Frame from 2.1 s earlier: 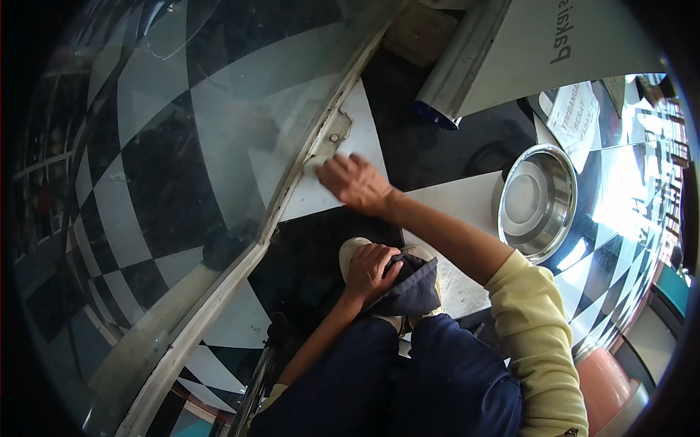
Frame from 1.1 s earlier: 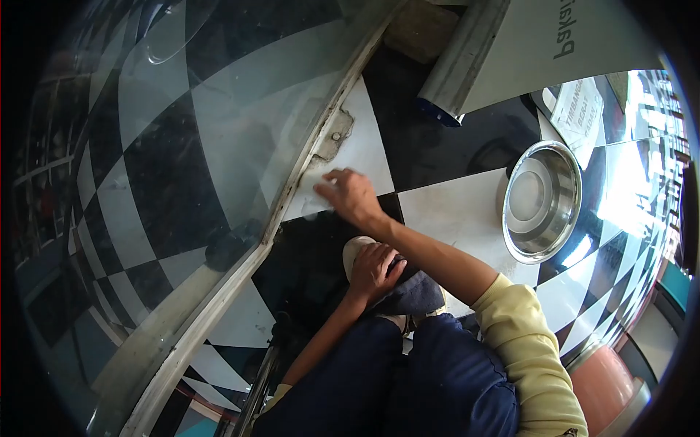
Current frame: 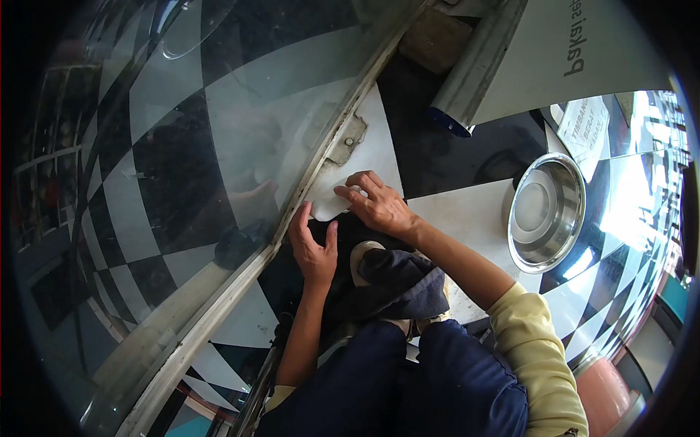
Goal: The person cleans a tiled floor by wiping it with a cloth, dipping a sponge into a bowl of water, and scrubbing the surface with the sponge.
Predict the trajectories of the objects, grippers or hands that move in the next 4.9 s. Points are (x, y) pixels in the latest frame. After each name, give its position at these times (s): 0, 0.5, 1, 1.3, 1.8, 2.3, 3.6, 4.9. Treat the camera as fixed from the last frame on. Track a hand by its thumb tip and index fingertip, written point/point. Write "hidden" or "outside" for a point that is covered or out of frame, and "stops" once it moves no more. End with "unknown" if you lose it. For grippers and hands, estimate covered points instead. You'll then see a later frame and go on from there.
white oblong sponge block: (330, 204) (337, 203) (336, 206) (355, 191) (355, 164) (358, 161) (356, 161) (382, 170)
clear plastic wrapper: hidden (349, 212) (409, 162) (415, 178) (439, 166) stops
left hand: (333, 223)/(311, 205) (333, 216)/(319, 202) (332, 219)/(319, 205) (350, 207)/(335, 194) (352, 175)/(337, 174) (355, 179)/(342, 177) (354, 176)/(340, 174) (384, 200)/(372, 188)
right hand: (352, 206)/(338, 190) (358, 210)/(348, 198) (406, 165)/(405, 167) (415, 185)/(412, 159) (380, 170)/(361, 149) (372, 162)/(360, 146) (368, 162)/(358, 145) (395, 182)/(389, 154)

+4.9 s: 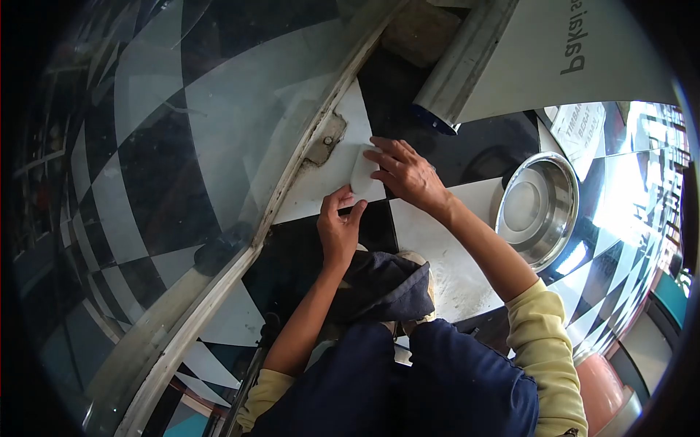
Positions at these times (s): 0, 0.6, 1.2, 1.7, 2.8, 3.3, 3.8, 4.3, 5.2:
white oblong sponge block: (362, 170) (352, 137) (357, 123) (356, 119) (354, 127) (358, 124) (334, 163) (337, 158) (355, 159)
left hand: (364, 202)/(351, 189) (346, 205)/(335, 191) (340, 211)/(328, 198) (339, 212)/(329, 198) (343, 213)/(331, 200) (343, 215)/(332, 200) (344, 216)/(333, 204) (336, 216)/(324, 206) (324, 218)/(313, 209)
right hand: (376, 183)/(368, 155) (353, 163)/(361, 121) (365, 147)/(357, 104) (369, 143)/(352, 96) (354, 154)/(361, 113) (351, 153)/(367, 115) (333, 180)/(346, 143) (332, 178)/(350, 142) (337, 171)/(356, 136)

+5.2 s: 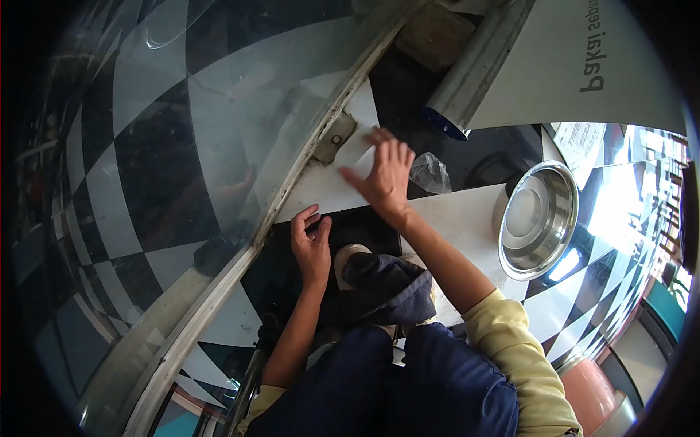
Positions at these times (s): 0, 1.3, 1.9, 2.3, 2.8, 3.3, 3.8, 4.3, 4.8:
white oblong sponge block: (364, 160) (364, 143) (350, 160) (336, 175) (334, 177) (350, 167) (344, 169) (401, 224) (441, 228)
left hand: (329, 218)/(318, 209) (326, 218)/(314, 209) (327, 215)/(317, 204) (333, 208)/(320, 189) (334, 207)/(317, 184) (338, 219)/(325, 200) (334, 214)/(324, 199) (331, 226)/(321, 214) (381, 283)/(378, 272)
right hand: (345, 171)/(367, 137) (345, 168)/(367, 129) (339, 185)/(358, 146) (353, 198)/(349, 169) (350, 200)/(345, 183) (368, 186)/(354, 170) (367, 174)/(349, 161) (412, 234)/(405, 216) (416, 283)/(418, 270)

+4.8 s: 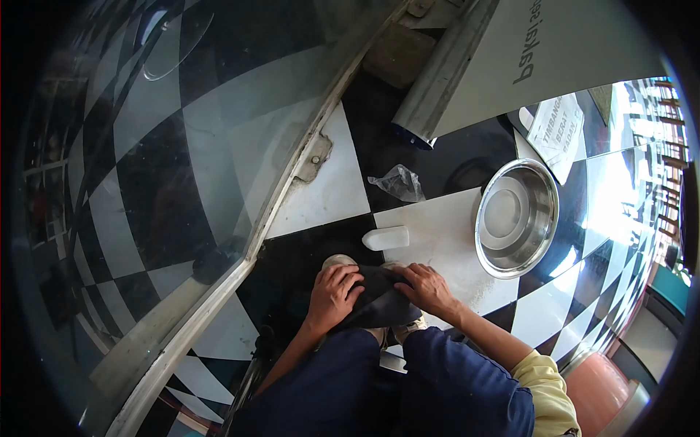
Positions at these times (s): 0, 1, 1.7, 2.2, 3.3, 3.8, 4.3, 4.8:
dark grey cloth: (376, 297) (348, 205) (359, 210) (357, 203) (363, 188) (365, 179) (363, 184) (362, 190)
left hand: (364, 288)/(360, 277) (328, 200)/(328, 189) (351, 215)/(338, 194) (357, 218)/(344, 197) (350, 224)/(346, 205) unknown
right hand: (399, 287)/(399, 275) (349, 161)/(353, 149) (345, 166)/(334, 153) (343, 157)/(339, 146) (341, 141)/(330, 134) (347, 123)/(335, 115) (340, 135)/(327, 132) (343, 135)/(328, 132)

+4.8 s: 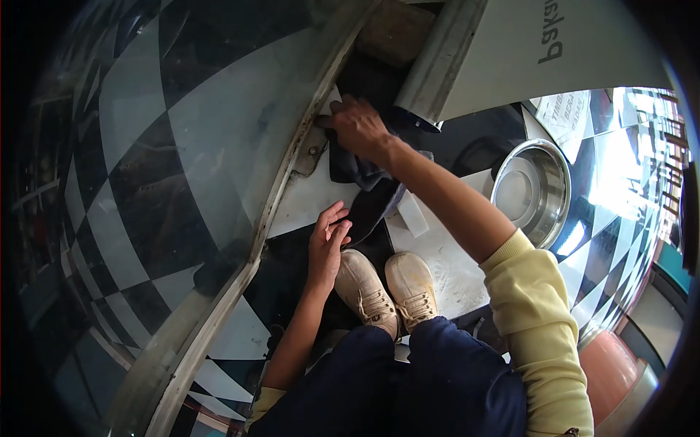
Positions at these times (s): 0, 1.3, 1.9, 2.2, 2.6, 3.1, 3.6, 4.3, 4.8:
dark grey cloth: (365, 180) (370, 209) (369, 209) (366, 211) (358, 222) (362, 224) (346, 237) (366, 222) (342, 235)
left hand: (347, 220)/(342, 202) (323, 230)/(320, 216) (309, 231)/(306, 217) (304, 234)/(300, 220) (295, 246)/(288, 233) (284, 258)/(274, 248) (281, 267)/(272, 257) (281, 264)/(272, 254) (269, 266)/(259, 256)
right hand: (340, 122)/(325, 120) (339, 179)/(319, 168) (314, 207)/(302, 180) (309, 204)/(298, 176) (297, 233)/(287, 205) (301, 227)/(288, 203) (289, 248)/(279, 226) (310, 207)/(303, 182) (290, 267)/(278, 259)

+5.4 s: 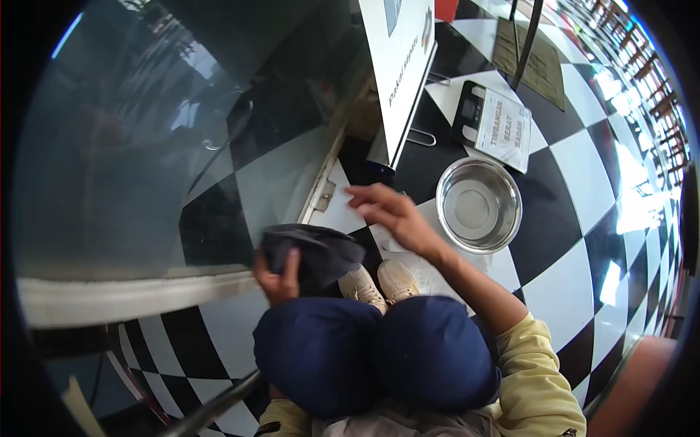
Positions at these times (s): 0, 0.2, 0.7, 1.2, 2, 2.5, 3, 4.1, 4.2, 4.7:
white oblong sponge block: (399, 244) (399, 244) (399, 244) (480, 209) (477, 213) (476, 210) (361, 207) (360, 220) (353, 230) (359, 228)
dark grey cloth: (310, 255) (221, 313) (206, 344) (218, 312) (305, 293) (306, 291) (304, 292) (307, 301) stops
left hand: (286, 250)/(273, 238) (205, 318)/(192, 306) (183, 369)/(175, 355) (194, 328)/(189, 318) (316, 261)/(316, 256) (315, 269)/(315, 265) (308, 279)/(309, 274) (311, 294)/(310, 285) stops
right hand: (358, 214)/(347, 196) (406, 232)/(404, 222) (407, 254)/(405, 239) (475, 224)/(488, 209) (477, 215)/(479, 206) (480, 215)/(485, 208) (367, 212)/(366, 199) (364, 222)/(352, 212) (365, 229)/(353, 222) (370, 229)/(358, 219)

